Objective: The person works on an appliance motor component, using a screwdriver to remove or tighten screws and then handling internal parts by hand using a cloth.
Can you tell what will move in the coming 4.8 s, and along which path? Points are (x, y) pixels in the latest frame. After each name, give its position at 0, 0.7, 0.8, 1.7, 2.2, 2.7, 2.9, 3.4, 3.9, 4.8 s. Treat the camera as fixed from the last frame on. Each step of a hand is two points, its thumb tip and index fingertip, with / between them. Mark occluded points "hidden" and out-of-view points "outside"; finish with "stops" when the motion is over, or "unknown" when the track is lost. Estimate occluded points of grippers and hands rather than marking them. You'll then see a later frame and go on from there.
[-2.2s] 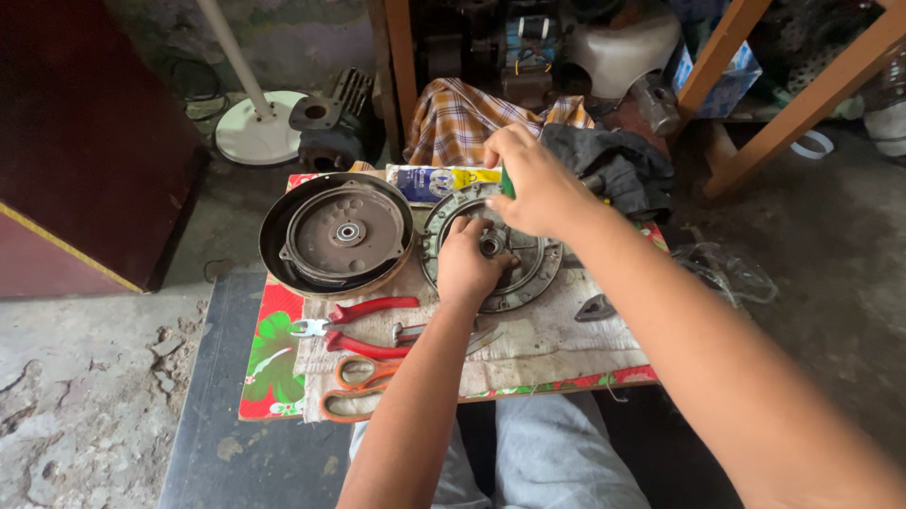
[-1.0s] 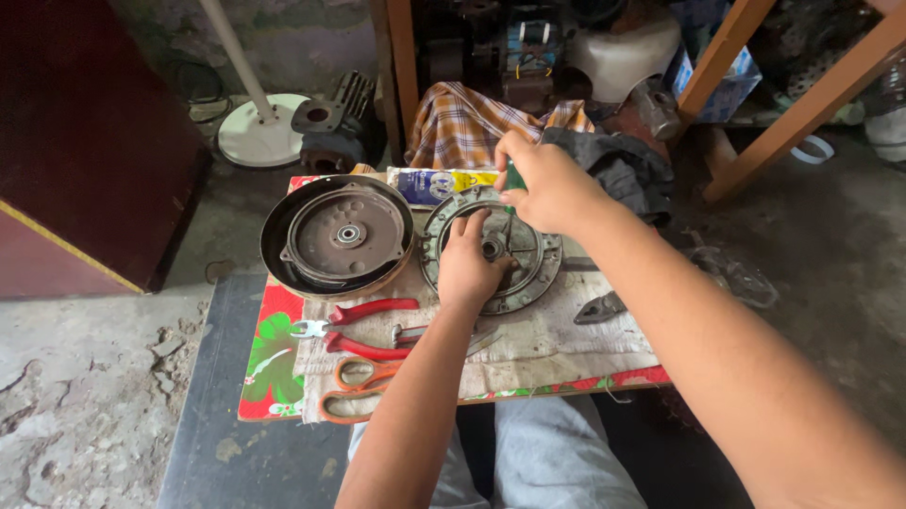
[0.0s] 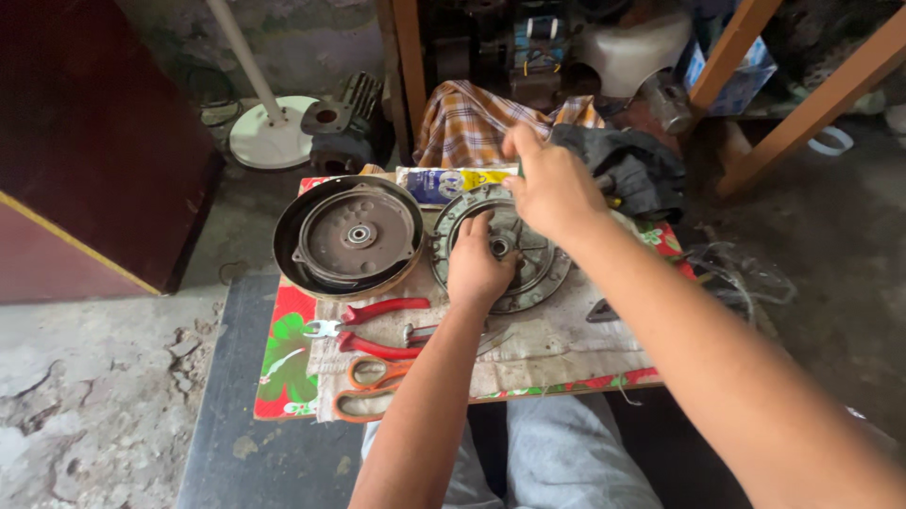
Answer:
green-handled screwdriver: (521, 174) (518, 192) (517, 191) (515, 194) (521, 171) (517, 182) (526, 188) (481, 189) (488, 174) (497, 181)
left hand: (517, 256)/(489, 211) (518, 256)/(494, 215) (519, 257)/(494, 216) (518, 257)/(494, 218) (518, 255)/(493, 218) (519, 252)/(494, 214) (520, 250)/(495, 206) (496, 201)/(481, 176) (514, 173)/(490, 161) (514, 189)/(494, 167)
right hand: (509, 182)/(516, 149) (504, 203)/(506, 165) (506, 202)/(506, 169) (503, 196)/(496, 174) (504, 179)/(519, 152) (502, 192)/(514, 156) (519, 197)/(514, 152) (512, 235)/(527, 184) (511, 280)/(515, 231) (508, 279)/(516, 230)

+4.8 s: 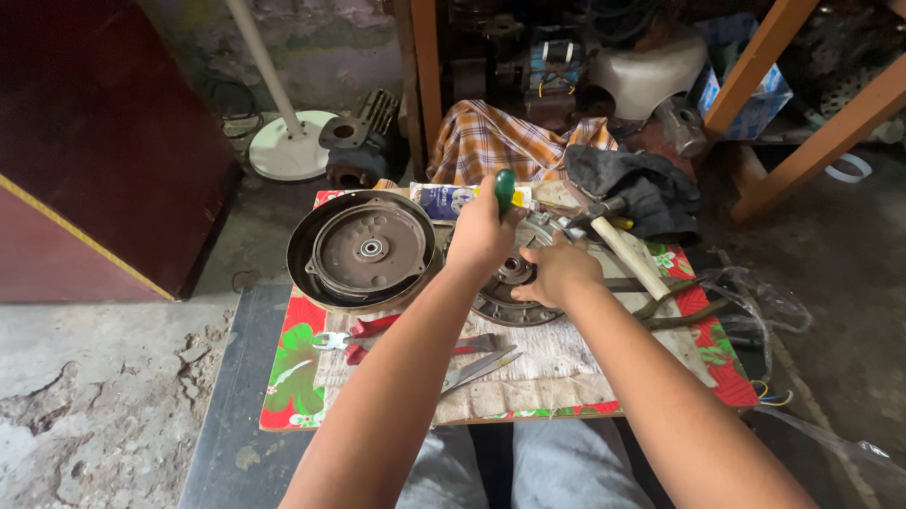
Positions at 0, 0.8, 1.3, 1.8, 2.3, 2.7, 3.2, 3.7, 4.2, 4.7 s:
green-handled screwdriver: (504, 202) (505, 198) (512, 186) (498, 170) (518, 185) (507, 168) (512, 165) hidden hidden hidden
left hand: (521, 211)/(501, 189) (523, 210)/(502, 188) (521, 192)/(522, 173) (518, 167)/(486, 165) (550, 179)/(520, 189) (510, 183)/(490, 155) (529, 163)/(502, 152) (515, 165)/(509, 160) (515, 180)/(518, 164) (522, 167)/(506, 150)

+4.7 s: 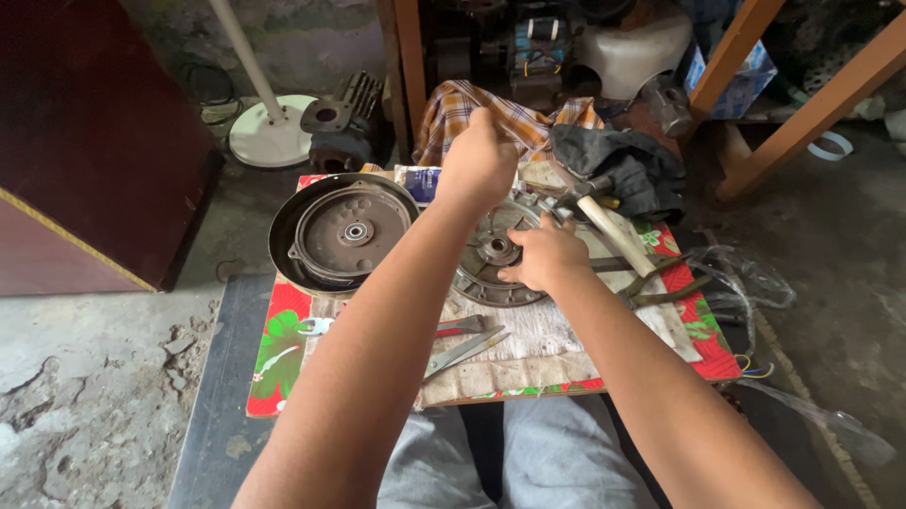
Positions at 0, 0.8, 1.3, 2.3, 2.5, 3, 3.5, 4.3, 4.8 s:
left hand: (505, 143)/(489, 126) (511, 149)/(483, 138) (542, 149)/(503, 140) (519, 175)/(484, 154) (510, 172)/(490, 160) (513, 164)/(487, 153) (520, 174)/(485, 152) (503, 175)/(493, 156) (489, 164)/(479, 149)

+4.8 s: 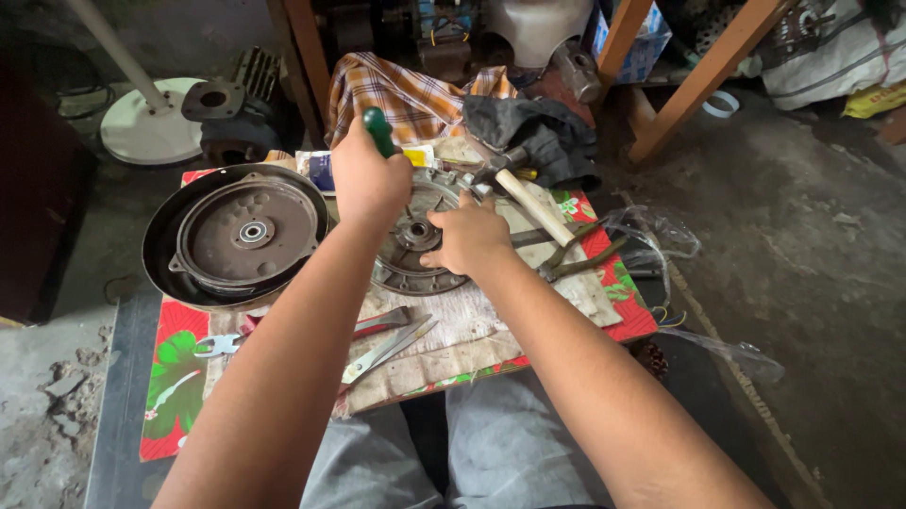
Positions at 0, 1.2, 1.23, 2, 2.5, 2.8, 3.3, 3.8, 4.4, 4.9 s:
green-handled screwdriver: (384, 143) (394, 139) (395, 138) (397, 140) (396, 141) (401, 136) (405, 195) (401, 195) (397, 196) hidden
left hand: (392, 149)/(380, 133) (403, 153)/(387, 110) (404, 154)/(389, 114) (412, 163)/(394, 142) (418, 156)/(383, 122) (407, 161)/(405, 98) (421, 78)/(418, 137) (375, 88)/(391, 114) (376, 115)/(370, 117) (380, 144)/(366, 146)

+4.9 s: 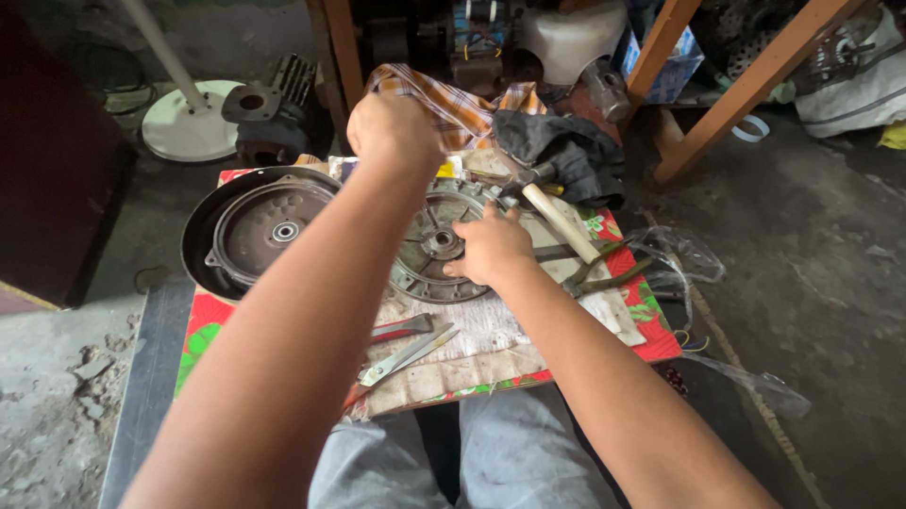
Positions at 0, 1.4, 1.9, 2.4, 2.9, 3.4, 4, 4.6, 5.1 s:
left hand: (414, 154)/(401, 155) (437, 155)/(439, 152) (434, 153)/(436, 150) (434, 157)/(435, 154) (436, 153)/(440, 149) (437, 151)/(434, 149) (435, 154)/(436, 151) (438, 155)/(439, 152) (460, 172)/(458, 164)

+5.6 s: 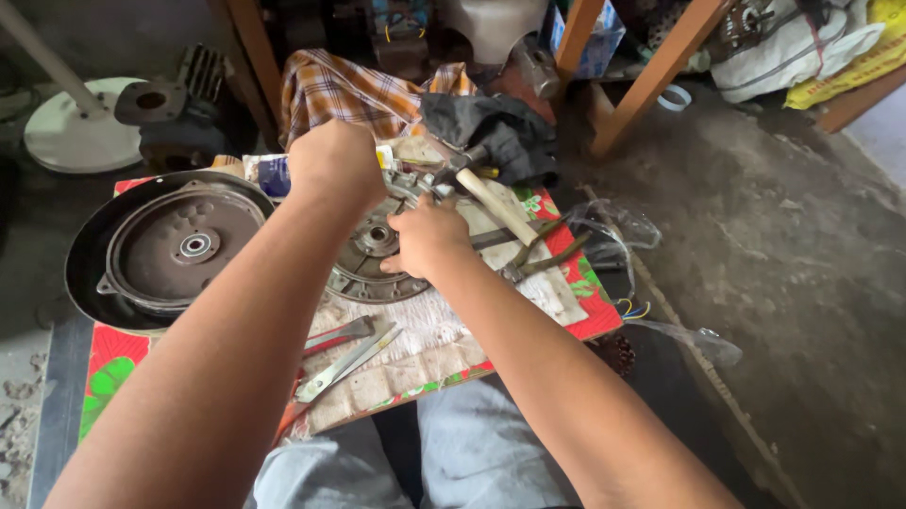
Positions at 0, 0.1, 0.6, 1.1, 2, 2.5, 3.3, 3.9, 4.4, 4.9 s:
green-handled screwdriver: hidden hidden (376, 147) (356, 150) (346, 158) (347, 160) stops
left hand: (361, 181)/(361, 168) (361, 186)/(361, 167) (384, 117)/(362, 95) (364, 126)/(347, 107) (360, 136)/(337, 120) (366, 137)/(338, 118) (362, 141)/(332, 128) (363, 139)/(335, 129) (362, 142)/(335, 127) (352, 141)/(332, 127)

